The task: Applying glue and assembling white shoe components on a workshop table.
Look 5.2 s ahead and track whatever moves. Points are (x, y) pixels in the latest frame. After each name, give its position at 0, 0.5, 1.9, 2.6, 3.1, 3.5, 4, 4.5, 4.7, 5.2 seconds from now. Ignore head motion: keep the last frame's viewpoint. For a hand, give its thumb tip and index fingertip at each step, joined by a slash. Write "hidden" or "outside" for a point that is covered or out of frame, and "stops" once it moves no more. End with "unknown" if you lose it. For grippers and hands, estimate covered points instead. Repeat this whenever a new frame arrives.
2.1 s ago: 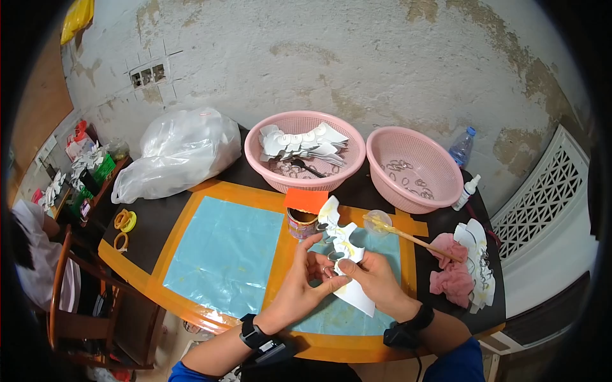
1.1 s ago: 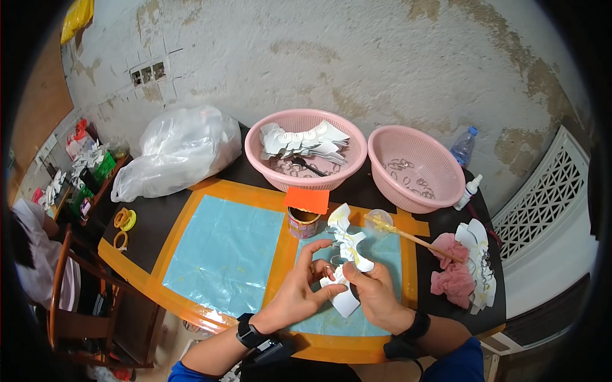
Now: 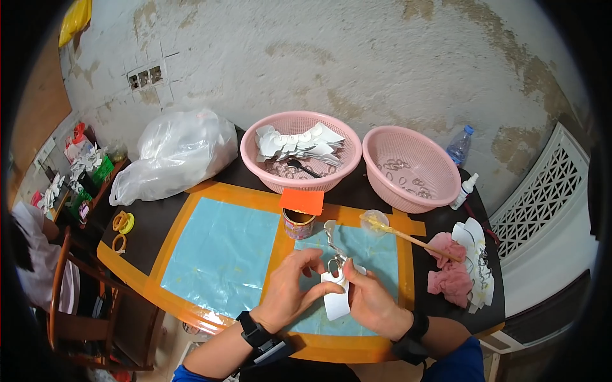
white shoe piece with metal rings: (338, 269) (348, 259) (338, 263) (339, 263) (339, 262) (327, 266) (328, 277) (344, 281) (346, 281) (339, 278)
left hand: (339, 290)/(321, 247) (326, 284)/(319, 272) (333, 279)/(328, 245) (335, 277)/(325, 238) (332, 277)/(318, 232) (328, 273)/(316, 236) (308, 247)/(319, 244) (328, 266)/(329, 255) (332, 269)/(330, 256) (326, 268)/(324, 254)
right hand: (347, 261)/(331, 260) (358, 255)/(344, 254) (346, 260)/(330, 263) (343, 263)/(334, 269) (345, 266)/(344, 277) (333, 279)/(336, 285) (337, 282)/(336, 291) (361, 271)/(334, 257) (349, 274)/(338, 253) (329, 283)/(334, 275)

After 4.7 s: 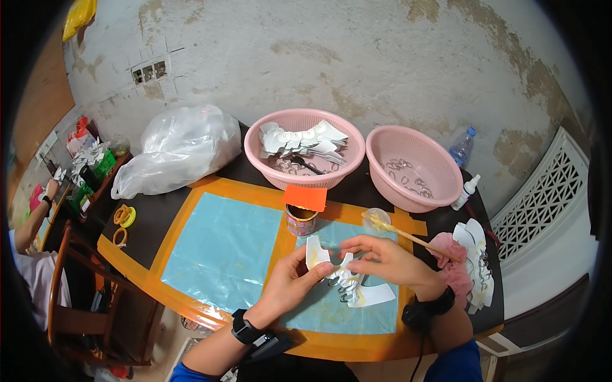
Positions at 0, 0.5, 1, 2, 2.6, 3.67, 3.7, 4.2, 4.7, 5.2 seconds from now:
white shoe piece with metal rings: (346, 278) (340, 275) (329, 268) (338, 286) (334, 284) (338, 282) (338, 282) (330, 275) (335, 275) (326, 269)
left hand: (333, 265)/(331, 252) (327, 264)/(325, 250) (319, 260)/(328, 258) (329, 265)/(328, 249) (325, 258)/(331, 253) (330, 263)/(328, 249) (330, 263)/(328, 249) (316, 252)/(317, 242) (334, 273)/(326, 239) (325, 259)/(315, 235)
right hand: (349, 271)/(339, 250) (329, 280)/(335, 272) (330, 280)/(337, 275) (331, 286)/(329, 281) (328, 271)/(326, 276) (327, 273)/(323, 281) (327, 272)/(324, 281) (335, 266)/(335, 279) (335, 265)/(334, 280) (331, 272)/(330, 274)

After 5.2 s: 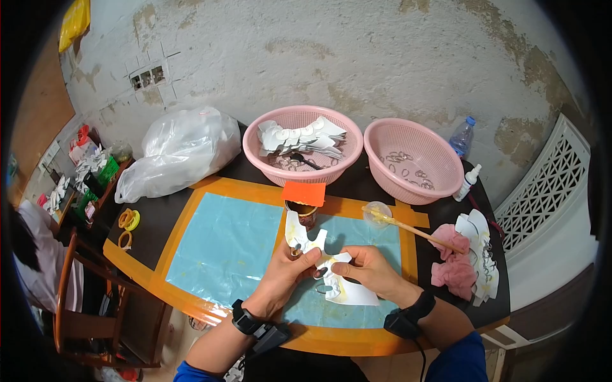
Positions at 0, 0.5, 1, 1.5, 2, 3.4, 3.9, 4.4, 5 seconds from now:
white shoe piece with metal rings: (327, 264) (330, 254) (331, 249) (328, 244) (335, 244) hidden hidden hidden (339, 249)
left hand: (325, 254)/(315, 230) (325, 255)/(313, 235) (332, 264)/(318, 235) (333, 271)/(331, 245) (333, 261)/(326, 230) unknown

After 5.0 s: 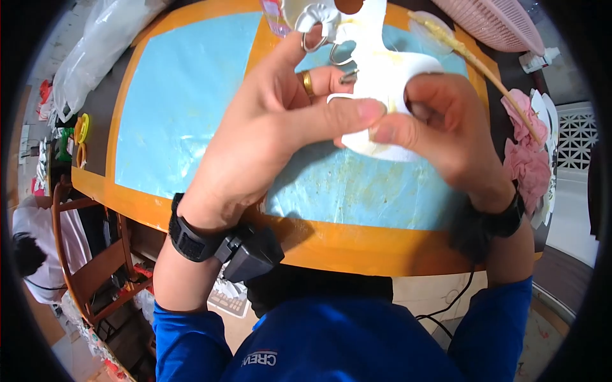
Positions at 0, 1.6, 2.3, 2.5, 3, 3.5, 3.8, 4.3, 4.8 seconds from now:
white shoe piece with metal rings: (378, 67) (361, 112) (364, 79) (364, 79) (361, 96) (364, 114) (372, 125) (378, 109) (368, 115)
left hand: (368, 109)/(345, 36) (343, 71)/(343, 79) (368, 113)/(339, 60) (364, 131)/(341, 59) (371, 157)/(360, 73) (334, 71)/(313, 28) (349, 87)/(339, 46) (311, 50)/(338, 57) (311, 45)/(331, 56)
right hand: (371, 138)/(382, 123) (384, 140)/(350, 118) (364, 98)/(358, 103) (365, 98)/(358, 105) (367, 92)/(345, 105) (360, 106)/(359, 133) (366, 123)/(365, 142) (376, 117)/(368, 133) (429, 116)/(363, 101)

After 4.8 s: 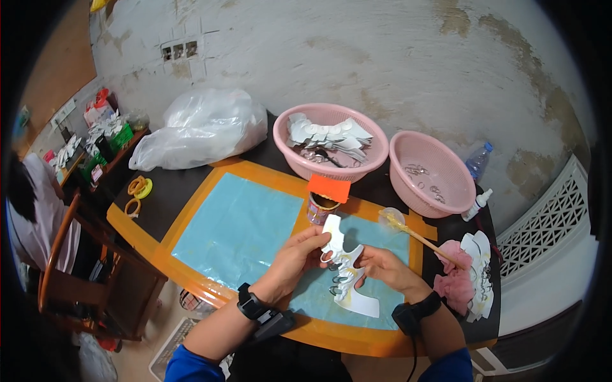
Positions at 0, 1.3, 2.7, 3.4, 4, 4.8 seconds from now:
white shoe piece with metal rings: (346, 267) (251, 350) (422, 324) (474, 260) (479, 267) hidden
left hand: (328, 233)/(335, 238) (204, 343)/(225, 331) (319, 355)/(330, 345) (363, 346)/(369, 340) (473, 275)/(475, 274) (469, 275)/(463, 277)
right hand: (372, 267)/(345, 260) (281, 358)/(278, 348) (425, 337)/(421, 336) (469, 273)/(470, 276) (485, 271)/(486, 264) (487, 253)/(477, 267)

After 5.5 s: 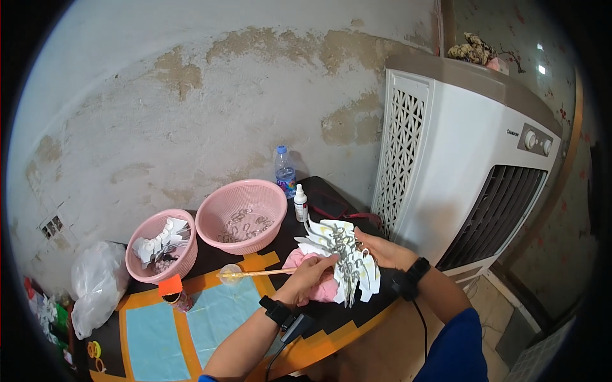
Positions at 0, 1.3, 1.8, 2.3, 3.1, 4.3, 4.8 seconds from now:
stack of white shoe pieces with metal rings: (344, 258) hidden outside outside outside outside outside
right hand: (355, 228)/(338, 242) outside (169, 381)/(152, 373) (168, 379)/(153, 366) (165, 379)/(152, 364) (166, 381)/(152, 363) outside/(151, 367)

